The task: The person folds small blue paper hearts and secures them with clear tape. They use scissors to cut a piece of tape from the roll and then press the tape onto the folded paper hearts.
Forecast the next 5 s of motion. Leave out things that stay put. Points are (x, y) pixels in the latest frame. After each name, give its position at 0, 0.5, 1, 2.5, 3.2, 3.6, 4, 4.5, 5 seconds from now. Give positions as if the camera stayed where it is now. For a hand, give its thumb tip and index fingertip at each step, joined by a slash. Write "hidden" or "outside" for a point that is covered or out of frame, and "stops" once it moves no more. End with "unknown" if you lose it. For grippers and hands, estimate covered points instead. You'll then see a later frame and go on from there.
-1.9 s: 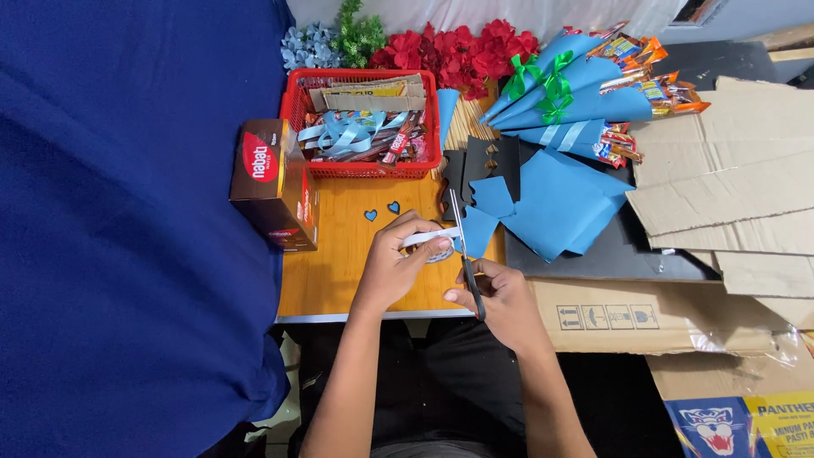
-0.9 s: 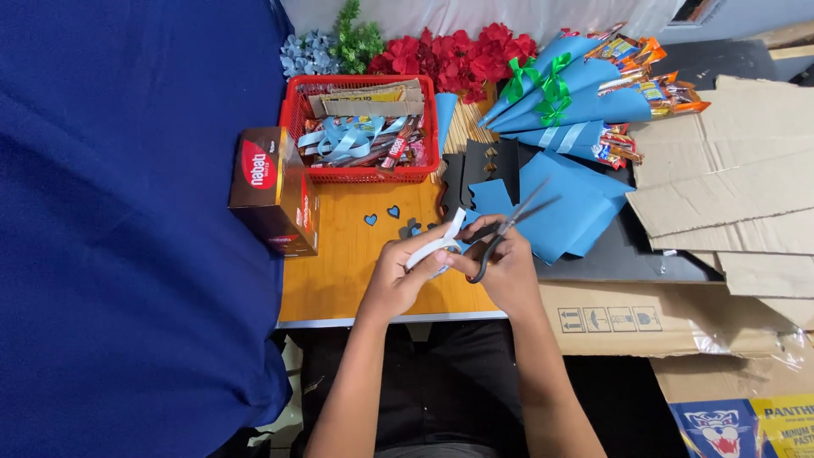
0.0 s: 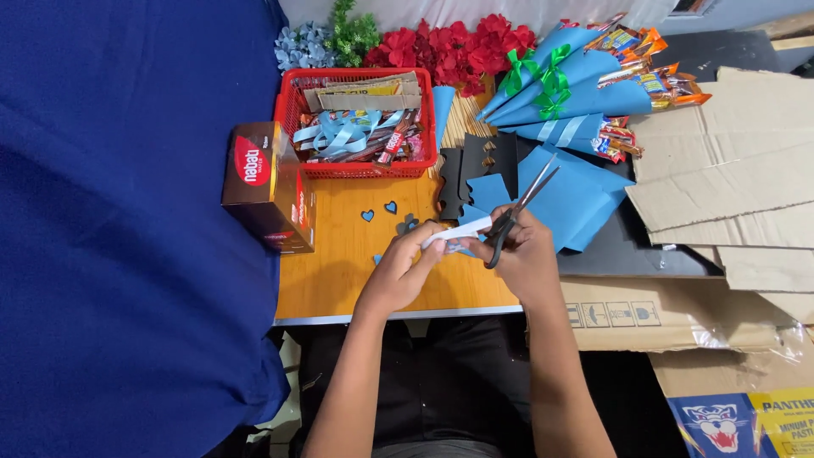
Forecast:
black and red scissors: (513, 214) (504, 225) (487, 241) (493, 247) (508, 244) (514, 245) (528, 236) (517, 182) (516, 186)
roll of white tape: (448, 240) (453, 179) (458, 185) stops
left hand: (439, 238)/(452, 251) (462, 201)/(464, 200) (476, 188)/(484, 178) (487, 215)/(495, 219) (500, 214)/(496, 222) (507, 210)/(508, 214) (486, 186)/(495, 184) (469, 196)/(476, 197) (483, 205)/(489, 204)
right hand: (464, 241)/(486, 228) (478, 252)/(505, 248) (467, 262)/(484, 256) (492, 286)/(463, 272) (510, 286)/(479, 273) (514, 287)/(487, 276) (510, 277)/(505, 262) (532, 208)/(548, 198) (539, 205)/(549, 188)

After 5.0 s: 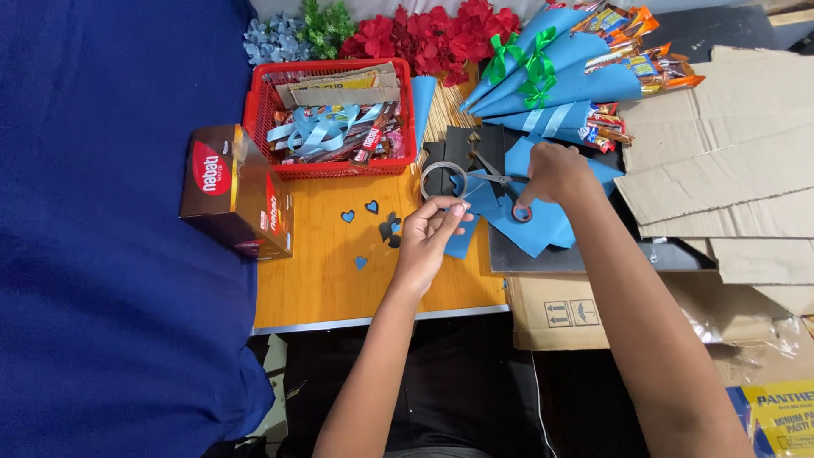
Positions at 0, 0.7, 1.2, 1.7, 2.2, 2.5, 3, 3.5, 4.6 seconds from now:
small blue paper heart: (391, 228) (391, 228) (391, 228) (391, 228) (391, 228) (390, 222) (388, 223) (383, 213) (403, 215)
small piece of white tape: (466, 206) (456, 203) (426, 206) (403, 215) (404, 216) (410, 214) (410, 217) (408, 211) (424, 206)
left hand: (461, 207)/(468, 205) (454, 206)/(455, 201) (424, 211)/(424, 203) (374, 226)/(370, 211) (396, 231)/(391, 217) (391, 229)/(390, 220) (384, 221)/(387, 218) (377, 215)/(379, 206) (401, 221)/(394, 207)
right hand: (525, 201)/(535, 182) (457, 206)/(451, 205) (424, 207)/(424, 214) (408, 212)/(403, 217) (409, 214)/(408, 213) (417, 209)/(415, 212) (419, 214)/(416, 219) (415, 210)/(410, 211) (428, 204)/(425, 205)

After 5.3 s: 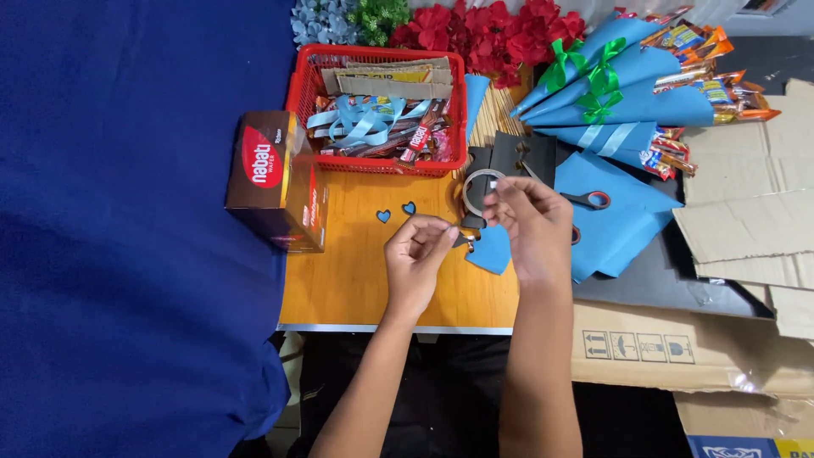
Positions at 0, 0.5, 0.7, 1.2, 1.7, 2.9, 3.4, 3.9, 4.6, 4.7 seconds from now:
small piece of white tape: (493, 186) (483, 218) (476, 219) hidden hidden hidden hidden hidden hidden hidden
left hand: (456, 231)/(451, 225) (446, 236)/(463, 233) (451, 235)/(465, 231) (444, 229)/(457, 234) (446, 233)/(454, 237) (448, 236)/(466, 236) (450, 238)/(466, 230) (449, 243)/(463, 230) (440, 232)/(444, 221) (443, 233)/(440, 214)
right hand: (499, 184)/(493, 184) (489, 218)/(486, 214) (482, 220)/(480, 216) (462, 228)/(457, 227) (455, 236)/(448, 237) (461, 240)/(462, 230) (466, 234)/(464, 237) (466, 239)/(467, 239) stops

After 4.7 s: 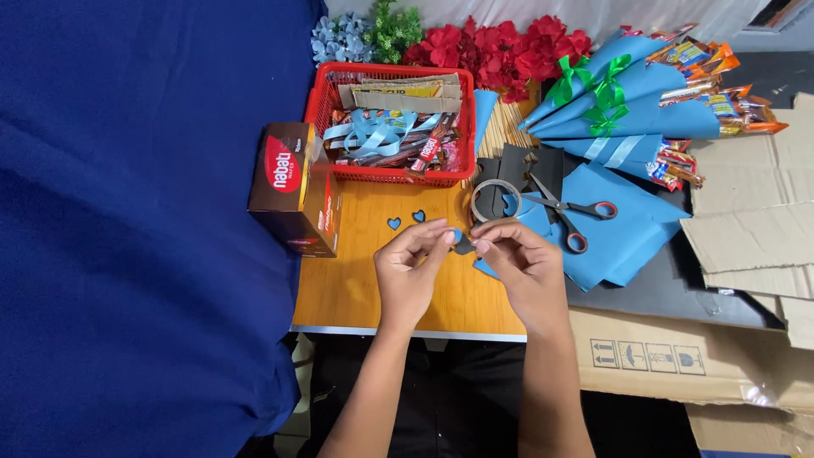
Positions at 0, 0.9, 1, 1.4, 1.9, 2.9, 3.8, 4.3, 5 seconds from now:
small blue paper heart: (457, 235) (464, 238) (465, 238) (465, 237) (473, 238) (473, 243) stops
left hand: (451, 237)/(448, 219) (459, 244)/(460, 238) (458, 245)/(461, 238) (463, 248)/(467, 235) (472, 250)/(474, 234) (470, 254)/(477, 236) stops
right hand: (477, 245)/(477, 246) (474, 248)/(475, 248) (476, 244)/(474, 245) (478, 242)/(476, 243) (476, 241)/(474, 243) (476, 242)/(474, 240) (476, 244)/(474, 243) (475, 245)/(475, 242) (476, 247)/(495, 244)

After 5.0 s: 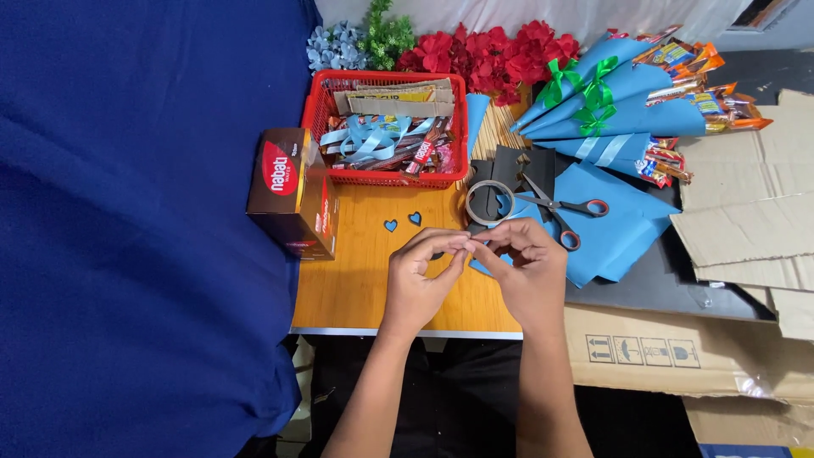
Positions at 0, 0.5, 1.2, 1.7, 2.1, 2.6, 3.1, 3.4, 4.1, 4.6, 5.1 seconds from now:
left hand: (464, 252)/(470, 237) (469, 255)/(471, 236) (468, 255)/(465, 243) (461, 248)/(455, 238) (458, 248)/(454, 239) (452, 246)/(450, 237) (451, 246)/(448, 237) (453, 244)/(451, 238) (453, 245)/(449, 237) (455, 246)/(453, 239) (458, 248)/(457, 239)
right hand: (468, 244)/(487, 241) (476, 244)/(484, 238) (475, 248)/(484, 241) (475, 250)/(476, 241) (466, 251)/(462, 238) (467, 253)/(463, 242) (463, 251)/(463, 237) (462, 249)/(460, 237) (469, 252)/(468, 243) stops

